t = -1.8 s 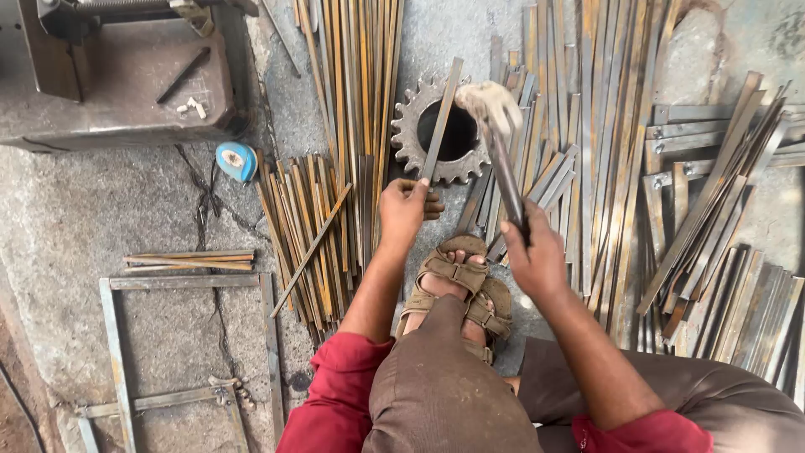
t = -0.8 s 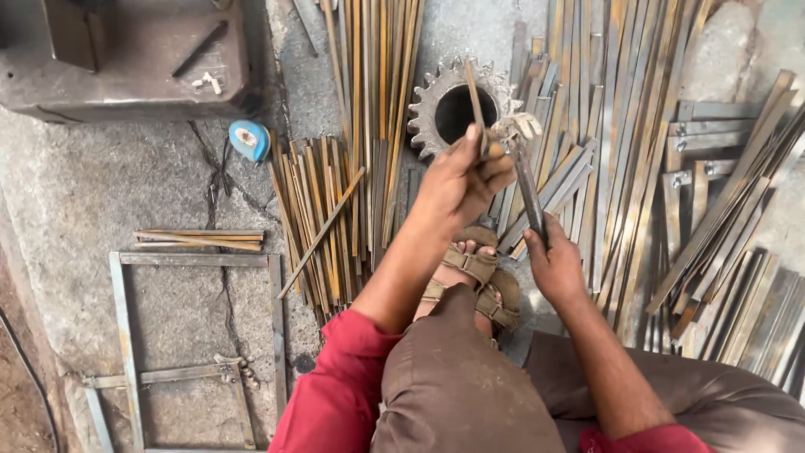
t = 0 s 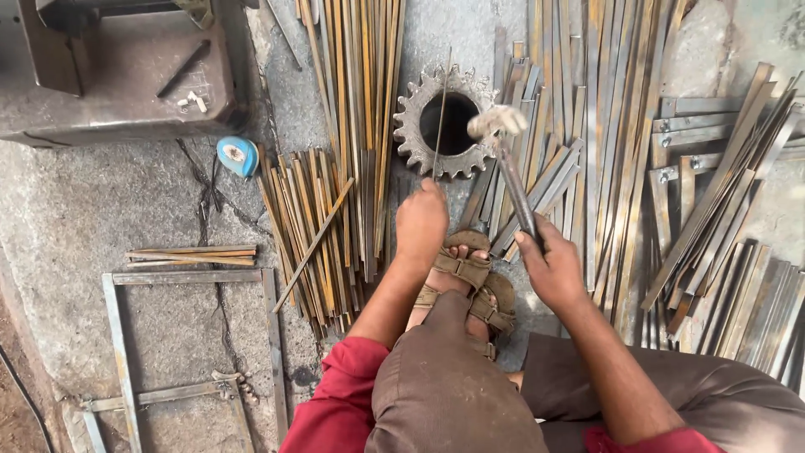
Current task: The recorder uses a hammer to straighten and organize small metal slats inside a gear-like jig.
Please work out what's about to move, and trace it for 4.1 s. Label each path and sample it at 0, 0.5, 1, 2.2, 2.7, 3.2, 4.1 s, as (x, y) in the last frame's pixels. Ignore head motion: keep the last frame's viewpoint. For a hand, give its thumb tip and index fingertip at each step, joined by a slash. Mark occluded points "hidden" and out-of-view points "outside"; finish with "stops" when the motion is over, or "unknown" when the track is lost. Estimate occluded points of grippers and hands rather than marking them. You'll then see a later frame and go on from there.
claw hammer: (509, 170) (491, 145) (489, 118) (581, 211) (588, 218) (508, 171) (516, 111)
short flat metal slat with rust patch: hidden hidden hidden (404, 210) (462, 125) (459, 114) (455, 125)
left hand: (435, 189)/(429, 195) (439, 171)/(437, 185) (440, 189)/(447, 209) (402, 234)/(401, 238) (439, 178)/(441, 180) (448, 167)/(449, 187) (445, 181)/(443, 183)
right hand: (517, 239)/(525, 217) (499, 211)/(513, 201) (500, 182)/(515, 180) (564, 260)/(572, 270) (564, 261)/(577, 275) (507, 217)/(515, 183) (521, 169)/(535, 174)

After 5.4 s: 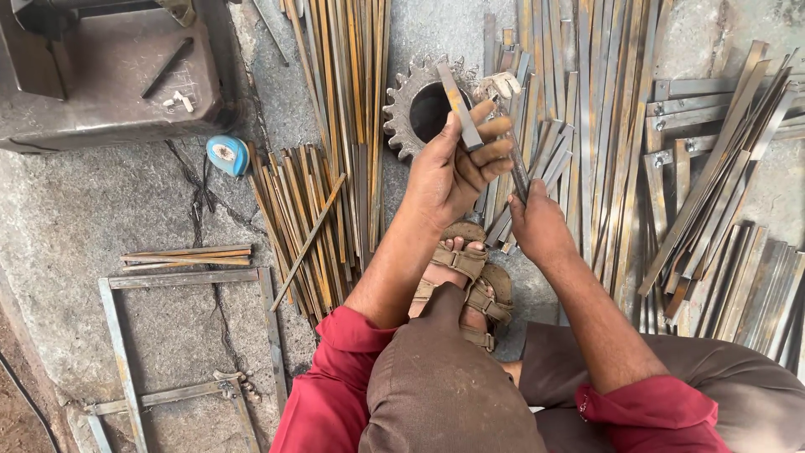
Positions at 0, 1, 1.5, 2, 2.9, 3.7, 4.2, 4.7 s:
claw hammer: (512, 145) (482, 108) (558, 229) (547, 235) (550, 182) (503, 82) (508, 149) (510, 153)
short flat metal slat with rust patch: (459, 107) (438, 127) (442, 108) (450, 103) (446, 122) (447, 137) (456, 126) (485, 116)
left hand: (448, 117)/(489, 106) (438, 178)/(442, 197) (436, 124)/(448, 97) (449, 145)/(444, 132) (443, 163)/(439, 178) (444, 180)/(438, 198) (453, 181)/(441, 178) (476, 118)/(491, 118)
right hand: (511, 198)/(528, 198) (490, 169)/(508, 177) (558, 285)/(566, 294) (549, 286)/(557, 288) (541, 245)/(551, 236) (499, 157)/(516, 147) (508, 207)/(518, 208) (510, 208)/(524, 209)

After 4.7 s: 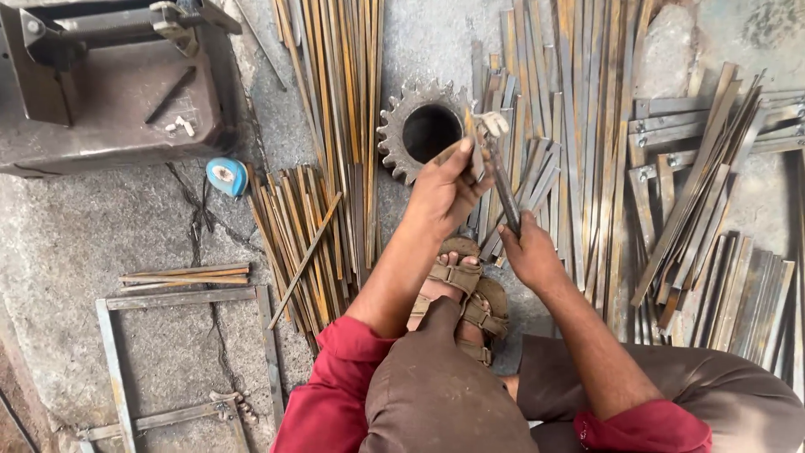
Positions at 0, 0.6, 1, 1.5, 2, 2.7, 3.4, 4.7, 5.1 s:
claw hammer: (499, 174) (514, 168) (535, 176) (489, 151) (577, 236) (562, 223) (560, 226) (566, 227) (549, 215)
short flat metal slat with rust patch: (474, 141) (442, 150) (440, 147) (448, 157) hidden hidden hidden hidden hidden
short dark metal slat: hidden hidden hidden hidden (353, 204) (353, 204) (369, 209) (461, 145) (418, 135)
left hand: (466, 143)/(479, 143) (443, 199)/(441, 203) (435, 188)/(440, 209) (437, 196)/(446, 206) (432, 219)/(423, 215) (360, 232)/(351, 219) (361, 232)/(356, 221) (447, 140)/(475, 137) (415, 188)/(417, 199)
right hand: (502, 226)/(515, 227) (512, 233)/(521, 244) (511, 225)/(515, 219) (498, 214)/(508, 211) (554, 282)/(557, 290) (540, 269)/(549, 276) (539, 274)/(549, 279) (544, 276)/(554, 281) (535, 292)/(532, 287)

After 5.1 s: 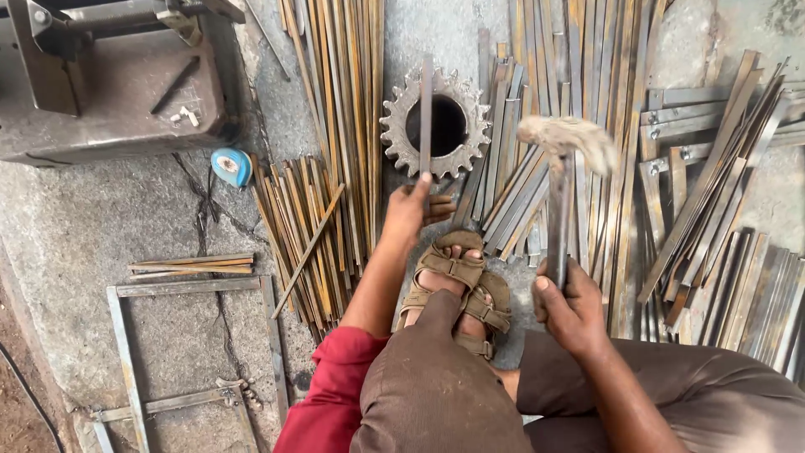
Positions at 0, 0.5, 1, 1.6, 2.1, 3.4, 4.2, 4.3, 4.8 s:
claw hammer: (558, 201) (495, 144) (493, 123) (458, 137) (528, 54) (507, 160) (550, 145) (575, 163) (458, 128)
short dark metal slat: (426, 120) (419, 114) (428, 142) (427, 152) (433, 146) (439, 125) (425, 137) (423, 136) (424, 145)
left hand: (423, 174)/(424, 185) (427, 165)/(435, 181) (434, 197)/(441, 215) (434, 201)/(435, 223) (438, 201)/(440, 223) (442, 136)/(473, 122) (428, 181)/(434, 202) (427, 178)/(433, 201) (424, 184)/(431, 205)
right hand: (541, 280)/(539, 275) (488, 217)/(499, 210) (487, 183)/(503, 177) (481, 196)/(497, 188) (506, 154)/(520, 143) (510, 218)/(525, 219) (521, 229)/(529, 224) (513, 219)/(521, 210) (482, 186)/(495, 183)

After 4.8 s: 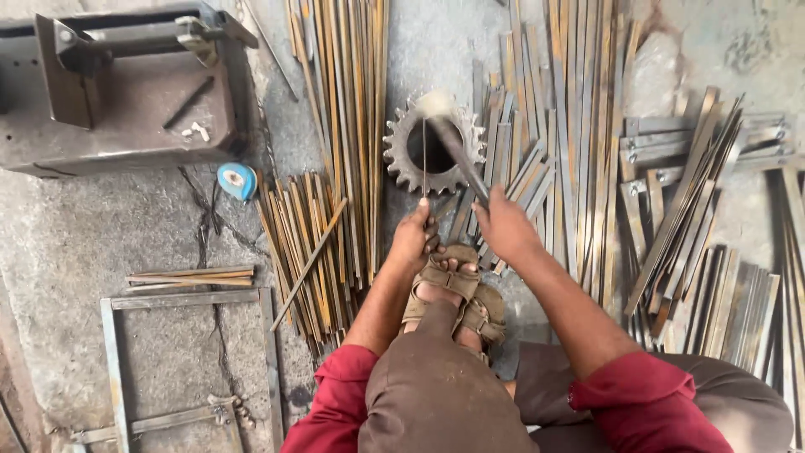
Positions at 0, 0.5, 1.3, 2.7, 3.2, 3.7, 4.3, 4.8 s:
claw hammer: (455, 148) (532, 218) hidden (480, 173) (508, 206) (524, 188) (513, 135) (462, 138)
short dark metal slat: (424, 164) (439, 180) (450, 151) (436, 133) (447, 137) (426, 155) stops
left hand: (423, 201)/(429, 221) (437, 222)/(442, 224) (453, 187)/(464, 182) (429, 190)/(403, 197) (446, 164)/(462, 158) (436, 206)/(431, 206) (417, 202)/(429, 221) (419, 206)/(430, 224)
right hand: (478, 201)/(490, 199) (547, 263)/(565, 240) (483, 168)/(475, 176) (479, 214)/(492, 210) (502, 250)/(510, 254) (516, 245)/(523, 248) (492, 187)/(504, 181) (476, 181)/(492, 177)

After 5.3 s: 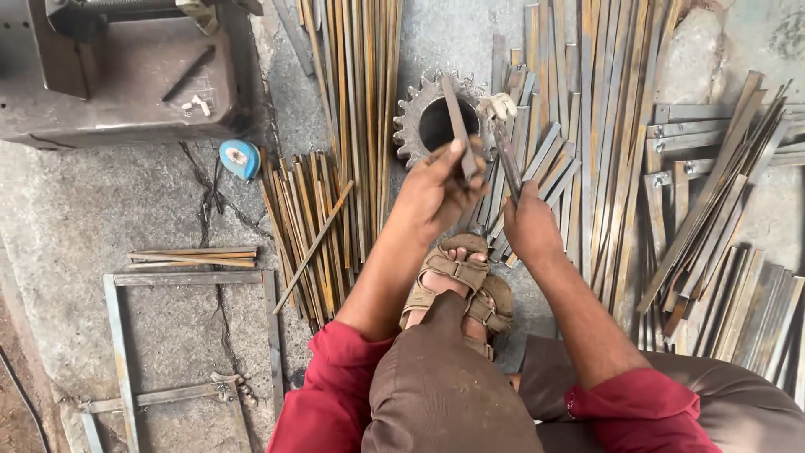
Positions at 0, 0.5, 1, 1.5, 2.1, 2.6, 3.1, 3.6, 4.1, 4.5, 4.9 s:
claw hammer: (506, 151) (502, 150) (506, 172) (532, 159) (533, 166) (538, 168) (781, 370) outside outside (704, 404) (645, 339)
short dark metal slat: (458, 123) (454, 124) (441, 84) (421, 95) (451, 122) (447, 170) (251, 350) (254, 412) outside (273, 348) (419, 175)
left hand: (456, 144)/(479, 149) (453, 144)/(467, 151) (431, 156)/(399, 162) (431, 169)/(400, 165) (432, 199)/(429, 198) (435, 244)/(424, 243) (257, 327)/(255, 326) (208, 424)/(217, 402) (345, 363)/(351, 348) (356, 277)/(354, 262) (414, 214)/(405, 200)
right hand: (506, 199)/(524, 197) (505, 201)/(521, 196) (501, 239)/(513, 229) (517, 229)/(525, 226) (516, 216)/(521, 193) (537, 230)/(540, 238) (705, 417)/(696, 419) outside outside outside/(645, 448) (613, 401)/(606, 393)

